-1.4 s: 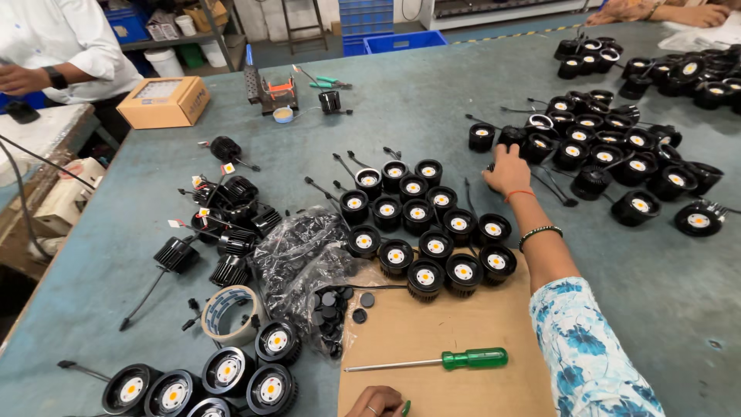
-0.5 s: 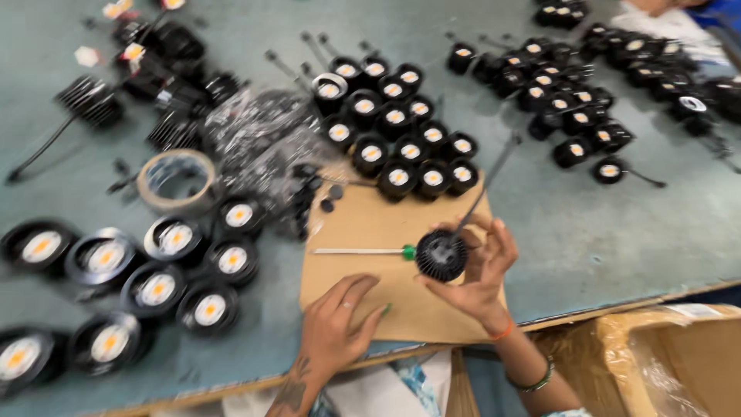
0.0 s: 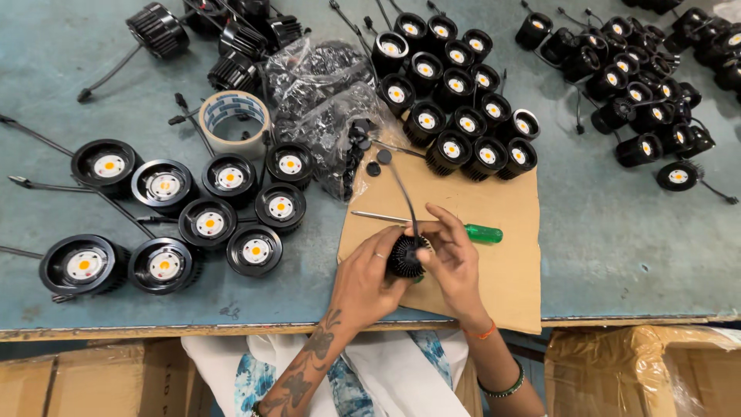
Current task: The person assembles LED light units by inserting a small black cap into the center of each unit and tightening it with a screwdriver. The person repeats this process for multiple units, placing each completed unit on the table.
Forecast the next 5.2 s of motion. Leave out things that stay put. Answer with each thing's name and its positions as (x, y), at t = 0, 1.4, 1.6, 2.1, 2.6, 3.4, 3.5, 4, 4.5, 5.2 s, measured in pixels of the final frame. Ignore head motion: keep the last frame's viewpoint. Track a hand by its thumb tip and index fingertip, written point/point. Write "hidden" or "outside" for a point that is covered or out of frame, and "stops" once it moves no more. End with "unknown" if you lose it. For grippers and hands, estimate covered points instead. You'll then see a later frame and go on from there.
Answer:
small round black cap: (373, 169) (373, 169) (373, 169) (373, 169) (373, 169) (394, 175) (407, 184) (460, 293) (461, 293) (461, 278)
left hand: (409, 278)/(398, 226) (409, 286)/(411, 233) (409, 285)/(415, 243) (406, 284)/(415, 261) (398, 280)/(412, 270) (408, 279)/(419, 265) stops
right hand: (415, 256)/(428, 206) (419, 287)/(416, 277) (414, 285)/(413, 276) (408, 300)/(409, 291) (464, 290)/(440, 275) (392, 187)/(388, 171) (406, 195)/(403, 181) (473, 280)/(467, 273) (463, 304)/(455, 283) (463, 289)/(460, 271)

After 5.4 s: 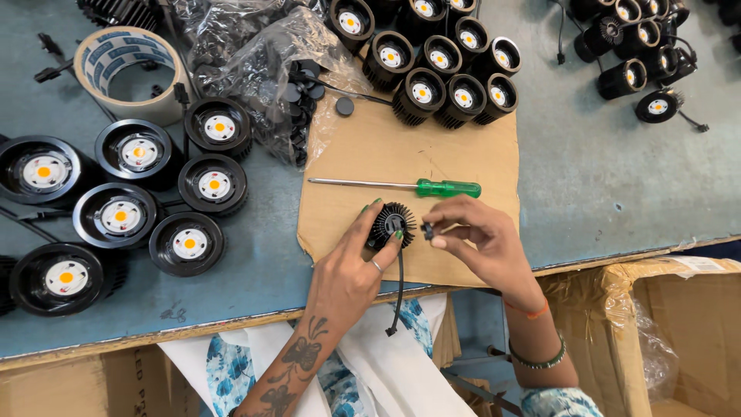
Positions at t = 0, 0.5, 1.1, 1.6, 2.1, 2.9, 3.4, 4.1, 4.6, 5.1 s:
small round black cap: (427, 231) (408, 224) (401, 225) (401, 223) (399, 225) (398, 226) (392, 226) hidden hidden (397, 226)
green-handled screwdriver: (406, 186) (406, 186) (406, 186) (406, 186) (406, 186) (406, 186) (410, 185) (509, 207) (513, 207) (560, 230)
left hand: (375, 256)/(399, 237) (388, 254)/(399, 240) (389, 256)/(398, 240) (387, 257)/(401, 233) (385, 261)/(399, 243) (391, 257)/(397, 219) (388, 259)/(388, 229) (389, 256)/(388, 226) (394, 236)/(394, 219) (394, 236)/(396, 212)
right hand: (435, 240)/(428, 216) (416, 234)/(409, 212) (407, 229)/(399, 212) (409, 232)/(402, 217) (407, 235)/(398, 214) (404, 242)/(395, 212) (430, 197)/(428, 174) (489, 203)/(468, 233) (457, 195)/(455, 235) (529, 207)/(501, 246)

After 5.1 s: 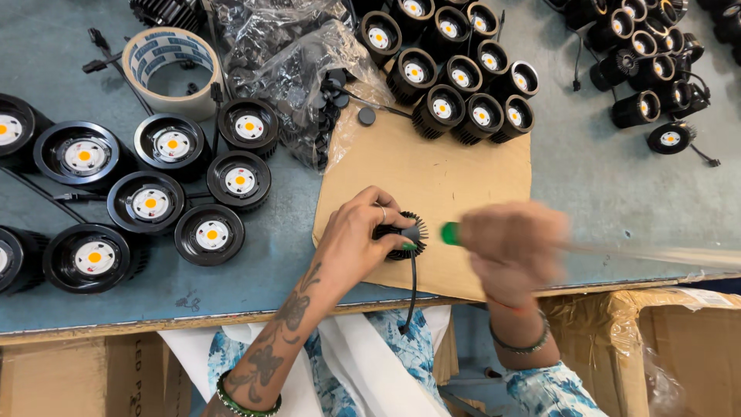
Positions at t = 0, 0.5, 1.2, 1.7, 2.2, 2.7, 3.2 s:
black LED light unit with cable: (403, 235) (404, 234) (407, 231) (409, 229) (408, 228) (405, 232) (366, 212)
green-handled screwdriver: (573, 247) (532, 223) (610, 241) (613, 231) (568, 217) (503, 187) (423, 193)
left hand: (406, 244)/(410, 221) (406, 243)/(410, 222) (405, 263)/(391, 190) (405, 262)/(390, 187) (404, 261)/(391, 188) (405, 265)/(407, 208) (364, 230)/(348, 178)
right hand: (544, 223)/(513, 260) (555, 206)/(526, 252) (599, 222)/(567, 262) (565, 196)/(536, 242) (508, 186)/(500, 237) (482, 171)/(471, 182) (404, 243)/(407, 184)

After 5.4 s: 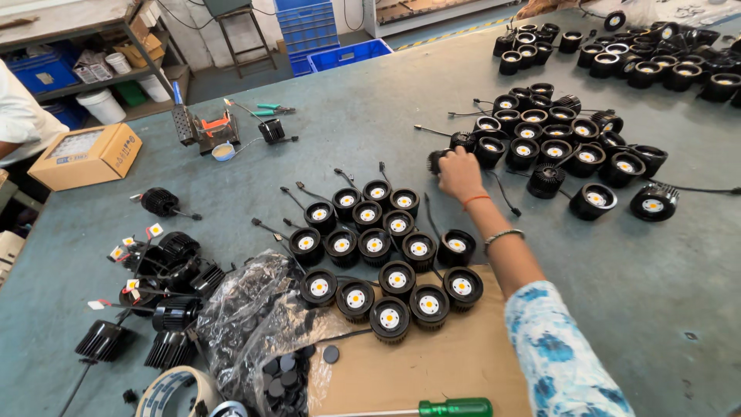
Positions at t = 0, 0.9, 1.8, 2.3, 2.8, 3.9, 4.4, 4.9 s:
black LED light unit with cable: (442, 162) (555, 271) outside outside outside outside outside outside
left hand: (368, 416)/(362, 396) outside outside outside outside outside outside outside
right hand: (436, 175)/(443, 166) (537, 283)/(552, 246) outside outside outside outside outside outside

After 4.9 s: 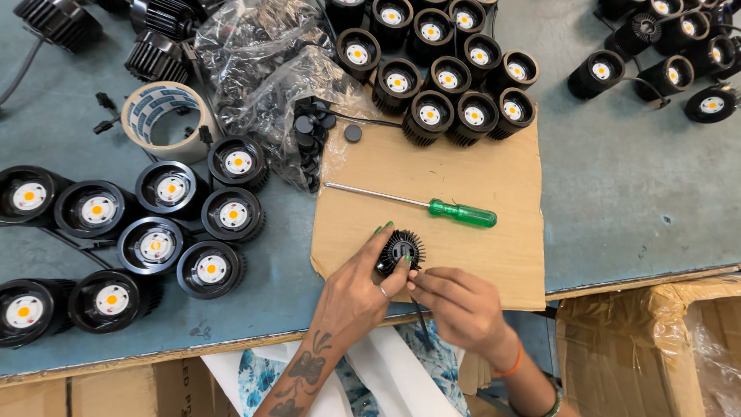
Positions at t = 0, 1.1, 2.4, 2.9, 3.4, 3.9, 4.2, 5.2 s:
small round black cap: (352, 133) (396, 159) (409, 247) (405, 246) (408, 249) (415, 249) (411, 250) (406, 250)
left hand: (392, 278)/(406, 260) (398, 272)/(406, 261) (401, 277)/(403, 262) (399, 284)/(399, 273) (399, 277)/(392, 245) (403, 276)/(407, 252) stops
right hand: (429, 291)/(418, 284) (407, 165)/(396, 147) (422, 256)/(406, 238) (421, 257)/(403, 243) (423, 258)/(404, 247) (425, 256)/(435, 220) (425, 255)/(422, 243) (429, 261)/(432, 243)

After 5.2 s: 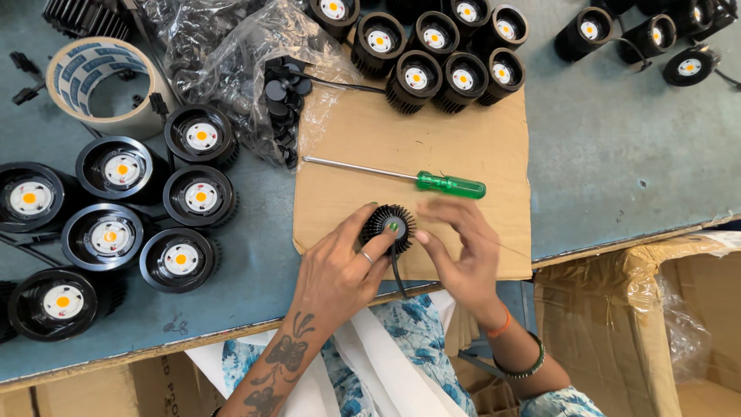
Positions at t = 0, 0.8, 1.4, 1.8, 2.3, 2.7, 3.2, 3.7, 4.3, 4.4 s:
left hand: (384, 260)/(391, 231) (388, 261)/(392, 231) (389, 248)/(390, 226) (388, 251)/(388, 225) (382, 235)/(389, 221) (387, 238)/(392, 211) (383, 245)/(391, 212) (398, 255)/(371, 200) stops
right hand: (419, 237)/(422, 219) (400, 227)/(393, 216) (400, 229)/(393, 220) (411, 230)/(403, 212) (404, 236)/(397, 217) (408, 241)/(403, 212) (399, 243)/(397, 225) (403, 243)/(391, 219) (409, 237)/(393, 217) (406, 237)/(392, 217)

